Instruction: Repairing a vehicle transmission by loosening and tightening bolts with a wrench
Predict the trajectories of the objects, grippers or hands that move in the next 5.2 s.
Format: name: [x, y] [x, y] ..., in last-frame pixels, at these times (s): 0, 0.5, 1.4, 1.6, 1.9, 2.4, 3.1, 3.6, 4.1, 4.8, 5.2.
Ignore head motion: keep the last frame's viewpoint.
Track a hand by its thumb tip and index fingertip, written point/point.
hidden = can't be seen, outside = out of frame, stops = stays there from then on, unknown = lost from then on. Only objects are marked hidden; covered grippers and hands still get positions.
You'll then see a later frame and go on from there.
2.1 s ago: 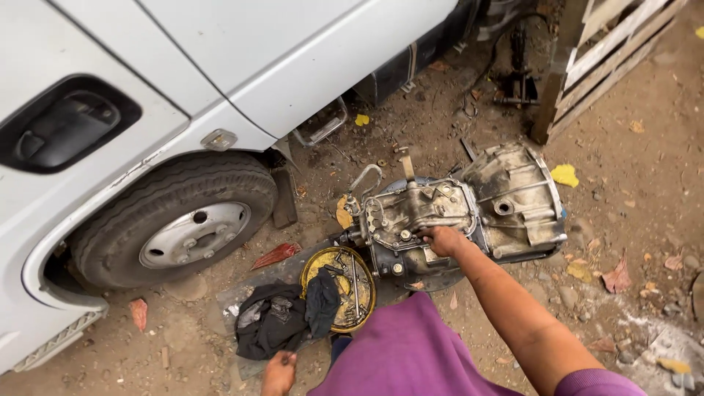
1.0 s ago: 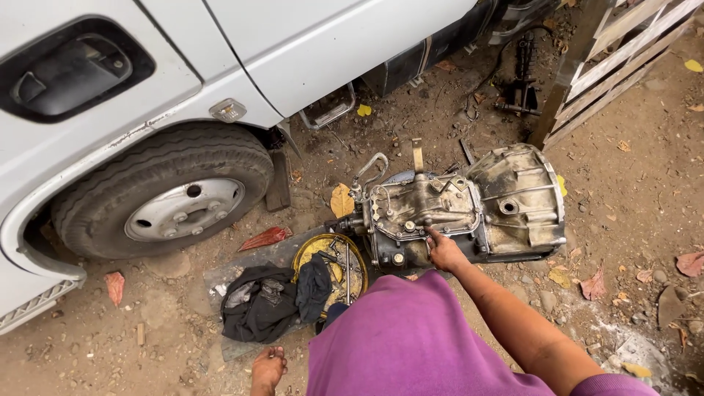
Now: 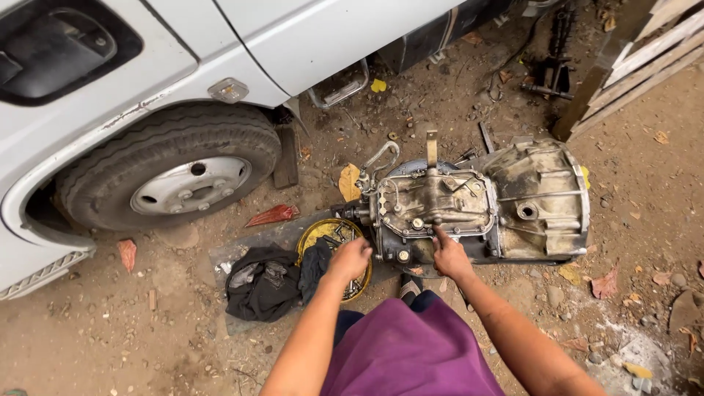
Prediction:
long metal wrench: [452, 275] [401, 269] [468, 250] [468, 241] [419, 261] [465, 253] [460, 244] [451, 269] [464, 240] [467, 252] [452, 262]
left hand: [368, 252]/[366, 249] [388, 240]/[378, 224] [339, 281]/[337, 279] [336, 288]/[334, 286] [335, 295]/[334, 291] [358, 259]/[357, 255] [384, 209]/[374, 203] [398, 223]/[391, 218] [409, 228]/[405, 227] stops
right hand: [436, 241]/[430, 231] [421, 232]/[427, 221] [442, 238]/[435, 229] [443, 231]/[438, 228] [433, 235]/[446, 221] [445, 238]/[439, 230] [438, 230]/[433, 226] [443, 237]/[437, 227] [441, 229]/[434, 226] [443, 229]/[434, 220] [440, 230]/[437, 219]

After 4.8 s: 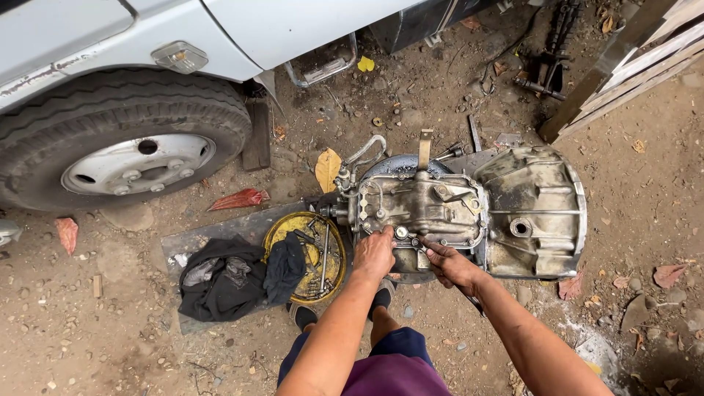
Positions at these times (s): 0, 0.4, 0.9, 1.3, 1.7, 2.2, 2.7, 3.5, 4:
long metal wrench: [453, 277] [436, 288] [440, 288] [429, 292] [430, 292] [423, 293] [417, 295] [400, 290] [382, 296]
left hand: [393, 246]/[388, 243] [392, 245]/[387, 243] [392, 245]/[387, 243] [392, 246]/[388, 243] [391, 246]/[386, 244] [390, 246]/[386, 244] [391, 246]/[387, 244] [384, 246]/[391, 258] [376, 246]/[387, 256]
right hand: [429, 251]/[420, 238] [426, 252]/[423, 238] [427, 252]/[424, 237] [427, 264]/[414, 265] [429, 265]/[420, 283] [424, 266]/[418, 283] [422, 268]/[415, 283] [396, 261]/[386, 282] [421, 233]/[441, 218]

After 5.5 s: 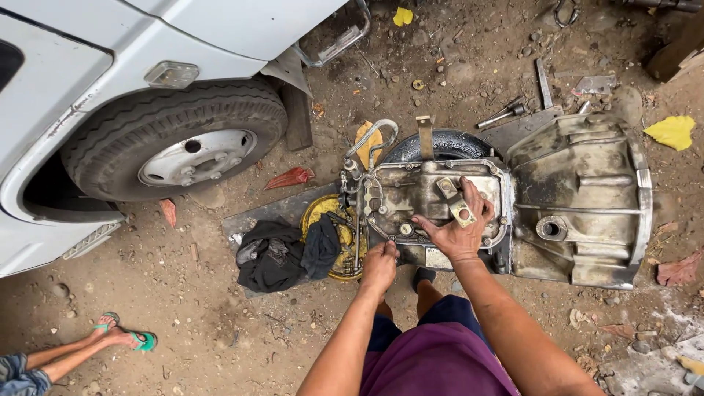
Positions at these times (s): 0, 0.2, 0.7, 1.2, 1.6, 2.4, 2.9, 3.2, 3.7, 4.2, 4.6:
long metal wrench: [382, 282] [394, 293] [334, 240] [375, 267] [343, 251] [356, 222] [386, 288] [353, 221] [377, 286] [350, 263] [386, 287]
left hand: [391, 244]/[400, 258] [385, 242]/[398, 253] [383, 232]/[379, 240] [395, 241]/[399, 259] [384, 232]/[382, 244] [392, 230]/[384, 238] [391, 237]/[398, 254] [388, 235]/[379, 241] [391, 235]/[396, 251] [382, 237]/[379, 249] [391, 239]/[400, 252]
right hand: [410, 219]/[461, 178] [405, 222]/[469, 182] [402, 215]/[455, 190] stops

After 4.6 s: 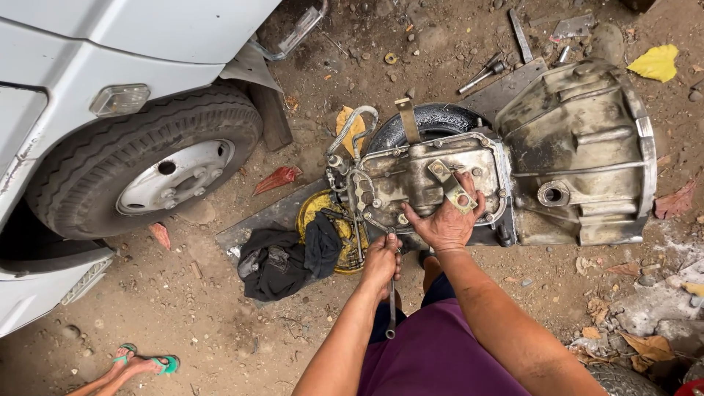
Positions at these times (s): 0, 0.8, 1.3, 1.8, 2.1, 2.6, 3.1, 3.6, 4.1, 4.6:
long metal wrench: [392, 286] [366, 276] [394, 285] [421, 279] [362, 270] [348, 263] [372, 276] [345, 260] [373, 278] [358, 257]
left hand: [389, 235]/[400, 247] [386, 241]/[385, 241] [385, 234]/[397, 245] [390, 230]/[401, 239] [383, 234]/[382, 245] [374, 234]/[377, 245] [388, 234]/[388, 248] [374, 230]/[377, 239] [386, 238]/[386, 243] [386, 245]/[381, 245]

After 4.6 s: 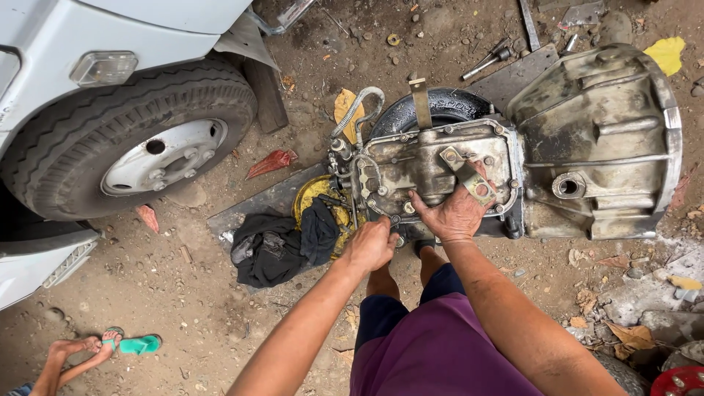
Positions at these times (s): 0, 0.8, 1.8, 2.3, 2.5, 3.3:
long metal wrench: [362, 249] [375, 276] [373, 271] [374, 265] [372, 268] [355, 283]
left hand: [391, 237]/[385, 237] [389, 233]/[398, 251] [395, 248]/[395, 244] [396, 243]/[395, 237] [394, 246]/[394, 240] [362, 238]/[374, 246]
right hand: [410, 196]/[463, 165] [410, 197]/[464, 168] [411, 195]/[460, 170] [412, 193]/[459, 170] [412, 194]/[461, 169] [444, 216]/[465, 185]

